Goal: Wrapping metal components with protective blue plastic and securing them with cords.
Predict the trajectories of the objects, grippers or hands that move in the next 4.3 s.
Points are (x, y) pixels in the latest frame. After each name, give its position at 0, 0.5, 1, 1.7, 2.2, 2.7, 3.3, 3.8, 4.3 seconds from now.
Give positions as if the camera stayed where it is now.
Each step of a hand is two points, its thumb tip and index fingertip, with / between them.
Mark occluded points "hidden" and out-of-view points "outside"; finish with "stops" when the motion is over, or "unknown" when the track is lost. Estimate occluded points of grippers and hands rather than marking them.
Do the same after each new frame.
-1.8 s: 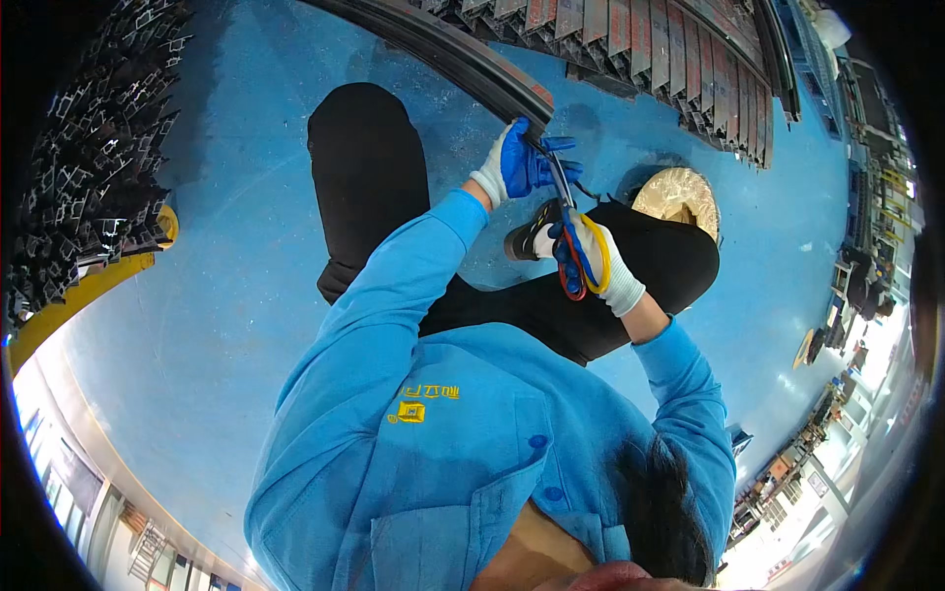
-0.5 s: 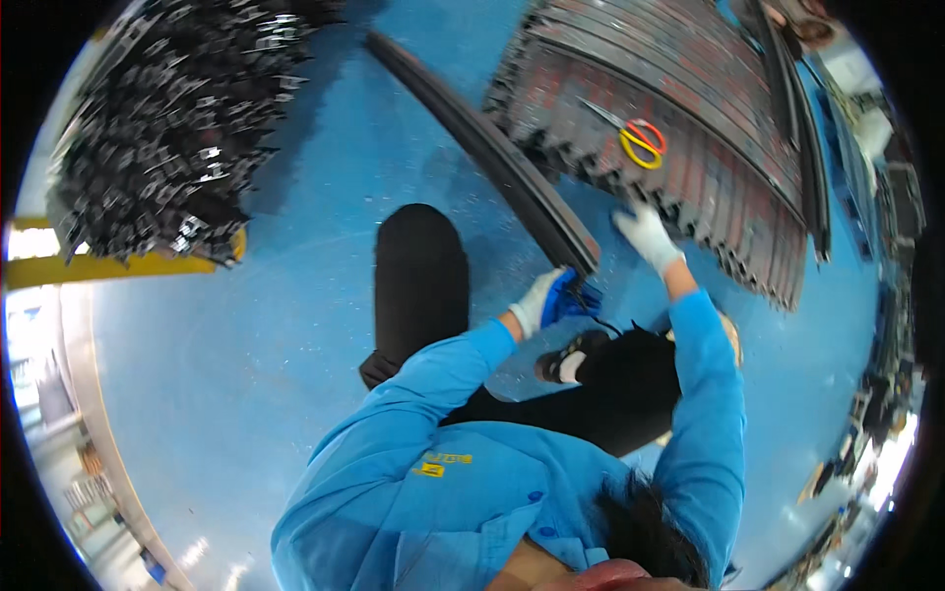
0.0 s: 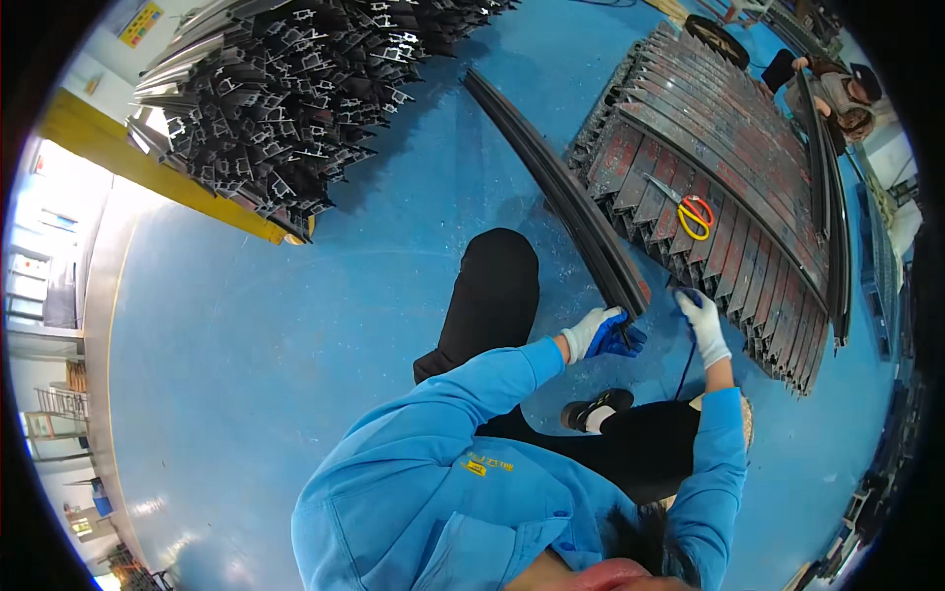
long dark metal profile: (565, 192) (577, 196) (632, 256) (656, 241) (645, 74) outside (168, 37) hidden hidden
black rubber cord: (688, 362) (701, 374) hidden hidden (749, 422) (669, 356) (396, 185) (586, 243) (659, 280)
left hand: (625, 310)/(638, 319) (609, 259)/(628, 266) (618, 239)/(635, 250) (657, 263)/(660, 264) (655, 127)/(654, 120) (297, 3)/(315, 2) (270, 37)/(216, 18) (250, 44)/(256, 24) (445, 26)/outside
right hand: (680, 293)/(679, 297) (661, 300)/(675, 290) (714, 416)/(731, 402) (738, 457)/(757, 435) (775, 365)/(800, 339) (656, 91)/(661, 36) outside (680, 53)/(674, 21) (862, 159)/(847, 142)

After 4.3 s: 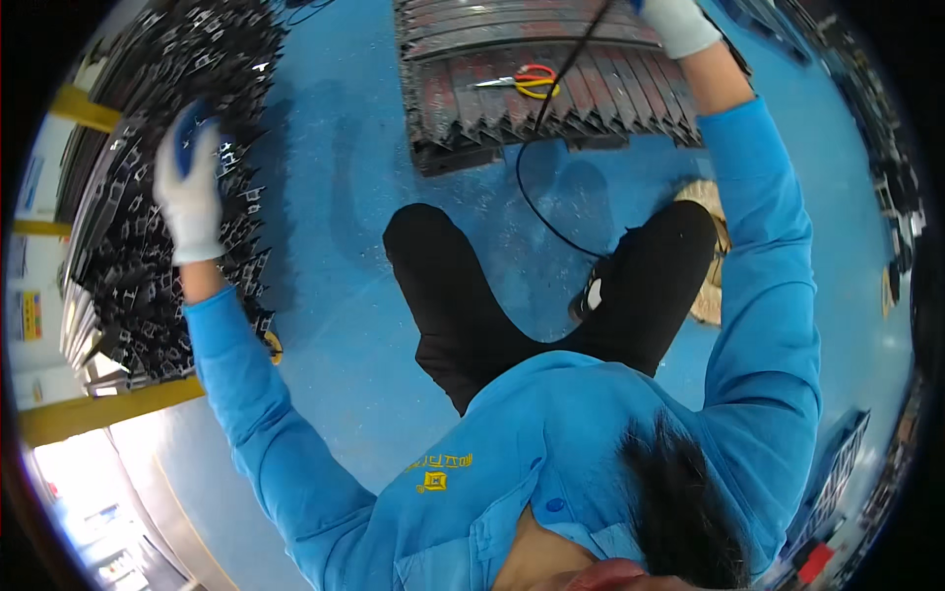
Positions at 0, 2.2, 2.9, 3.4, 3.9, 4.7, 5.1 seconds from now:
long dark metal profile: (546, 34) (546, 34) (546, 34) (564, 37) (577, 44) (623, 83) (593, 77)
black rubber cord: (523, 155) (669, 195) (648, 188) (588, 120) (579, 121) (607, 150) (605, 147)
left hand: (213, 134)/(196, 111) (532, 45)/(544, 53) (607, 141)/(600, 141) (422, 73)/(398, 56) (426, 84)/(408, 69) (435, 144)/(401, 142) (380, 141)/(351, 125)
right hand: outside (836, 215)/(839, 200) (648, 120)/(647, 115) (610, 138)/(607, 130) (605, 140)/(602, 135) (614, 84)/(604, 93) (616, 78)/(604, 84)

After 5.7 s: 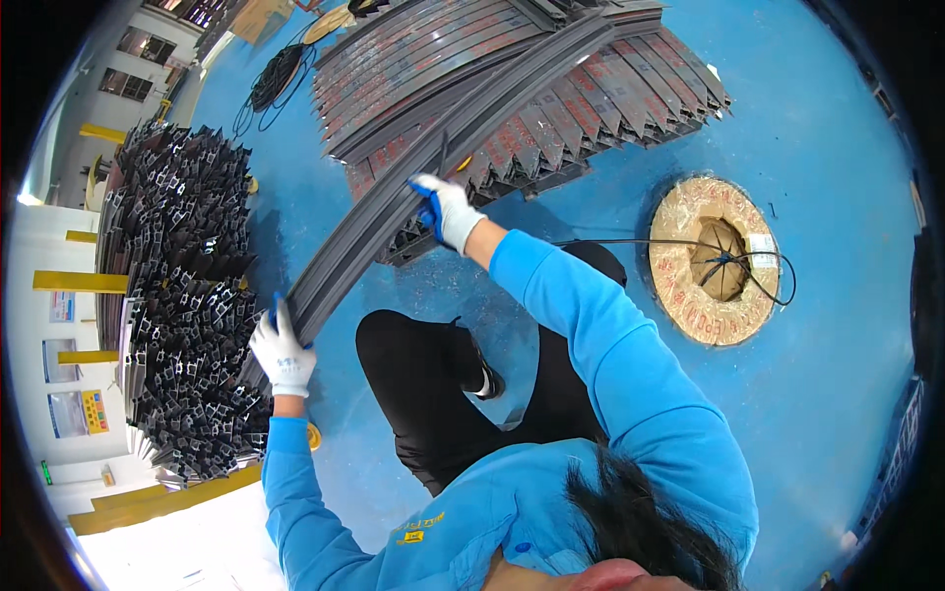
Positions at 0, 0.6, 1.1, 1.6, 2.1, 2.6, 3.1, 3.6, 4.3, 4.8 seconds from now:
long dark metal profile: (421, 170) (416, 195) (388, 223) (382, 236) (403, 249) (354, 315) (324, 316) (334, 323) (352, 318) (356, 320)
black rubber cord: (598, 241) (481, 256) (485, 278) (541, 256) (449, 316) (453, 275) (430, 267) (485, 285) (496, 305) (496, 316)
left hand: (303, 341)/(278, 298) (273, 319)/(256, 284) (367, 221)/(383, 200) (352, 230)/(369, 222) (362, 229)/(374, 235) (352, 257)/(370, 255) (403, 316)/(423, 301) (417, 305)/(433, 293) (422, 295)/(441, 286) (427, 299)/(445, 287)
right hand: (442, 161)/(438, 164) (471, 165)/(463, 166) (461, 182)/(451, 186) (570, 168)/(564, 168) (449, 304)/(458, 299) (457, 301)/(457, 309) (441, 289)/(448, 281) (501, 299)/(505, 286) (506, 311)/(510, 321) (508, 315)/(508, 335)

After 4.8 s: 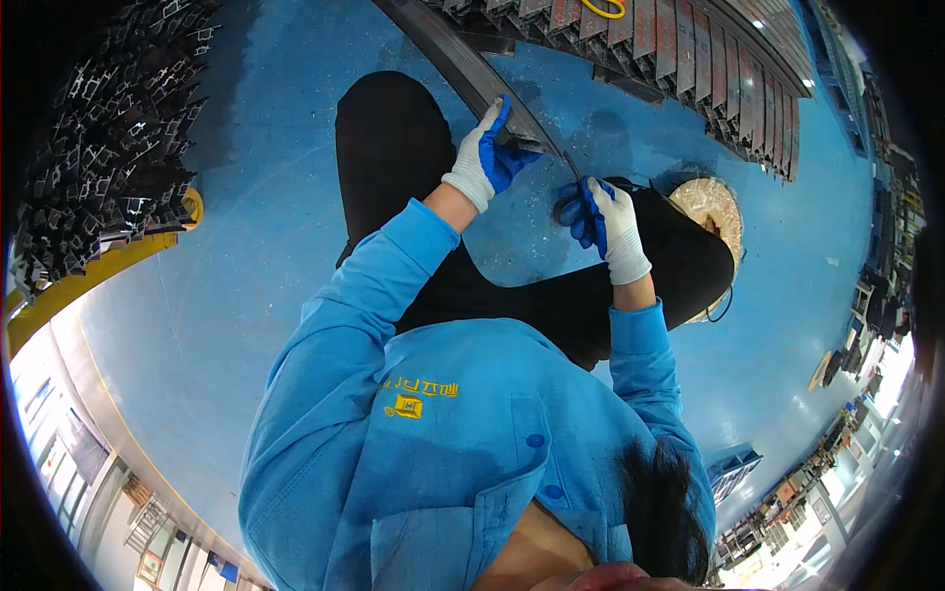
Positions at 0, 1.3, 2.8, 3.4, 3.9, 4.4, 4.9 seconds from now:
long dark metal profile: (461, 65) (464, 69) (455, 48) (454, 40) (456, 33) (476, 51) (469, 49)
black rubber cord: (574, 171) (568, 175) (568, 153) (570, 134) (565, 120) (558, 109) (565, 124)
left hand: (500, 99)/(517, 100) (497, 101)/(519, 103) (488, 80)/(510, 83) (499, 77)/(515, 78) (502, 74)/(522, 76) stops
right hand: (591, 180)/(572, 196) (584, 185)/(562, 203) (573, 169)/(570, 172) (582, 150)/(580, 152) (573, 135)/(571, 137) (576, 131)/(576, 134) (579, 138)/(572, 143)

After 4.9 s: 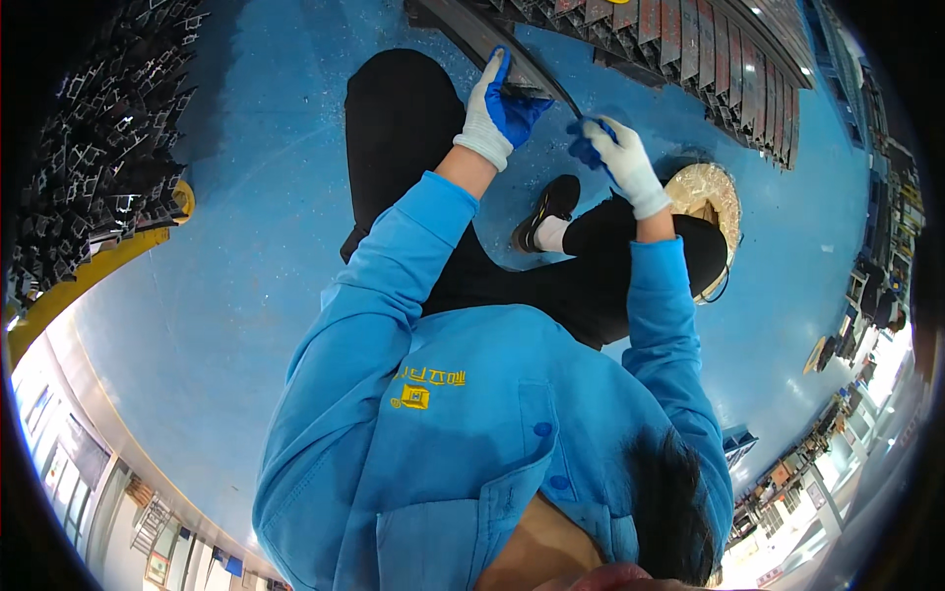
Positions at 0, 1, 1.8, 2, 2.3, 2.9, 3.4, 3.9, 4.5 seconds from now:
long dark metal profile: (472, 30) (468, 32) (442, 7) outside (436, 1) (437, 0) (425, 0) (429, 8) outside
black rubber cord: (571, 106) (567, 110) (572, 118) (557, 95) (564, 106) (560, 98) (556, 107) (555, 110) (543, 91)
left hand: (501, 52)/(527, 52) (506, 58)/(527, 61) (503, 67)/(522, 66) (506, 66)/(524, 63) (504, 63)/(520, 61) (496, 55)/(517, 51) (483, 60)/(505, 54) stops
right hand: (585, 122)/(578, 126) (577, 123)/(576, 127) (584, 131)/(580, 131) (568, 113)/(564, 114) (576, 121)/(569, 121) (570, 115)/(569, 116) (567, 127)/(568, 125) (563, 129)/(562, 126) (555, 109)/(556, 115)

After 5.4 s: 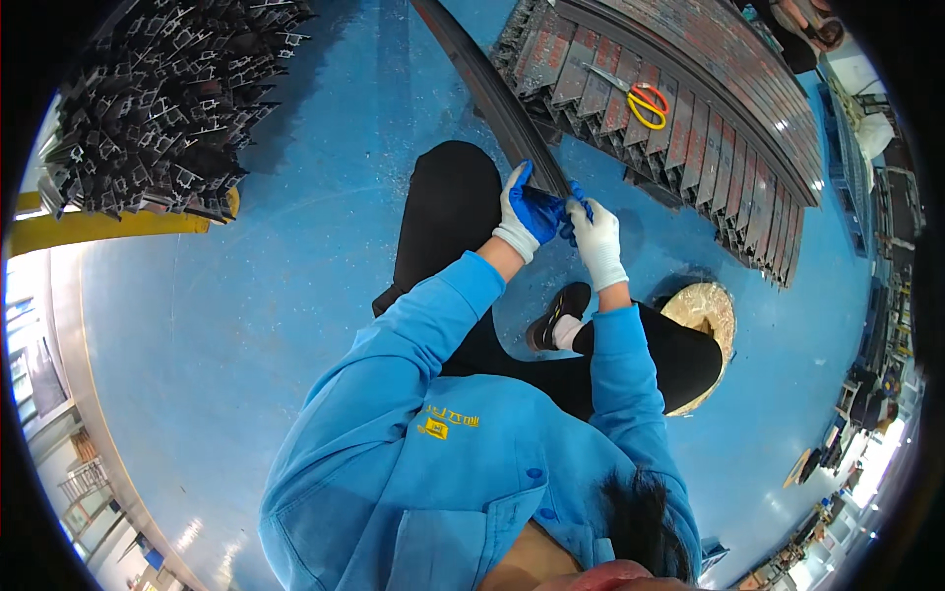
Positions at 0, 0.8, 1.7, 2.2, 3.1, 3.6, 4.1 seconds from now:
red and yellow scissors: (633, 96) (633, 96) (633, 96) (633, 96) (633, 96) (639, 101) (628, 145)
long dark metal profile: (492, 93) (482, 81) (478, 79) (479, 78) (481, 82) (494, 100) (505, 133)
black rubber cord: (574, 199) (577, 208) (575, 211) (576, 214) (565, 218) (590, 267) (590, 263)
left hand: (530, 167)/(554, 164) (532, 172)/(551, 169) (530, 173)/(548, 170) (530, 176)/(548, 173) (525, 184)/(549, 182) (528, 194)/(550, 196) (526, 194)/(556, 202)
right hand: (582, 221)/(587, 224) (580, 219)/(583, 224) (575, 219)/(580, 221) (575, 222)/(581, 221) (571, 224)/(575, 224) (642, 125)/(649, 107) (635, 154)/(639, 136)

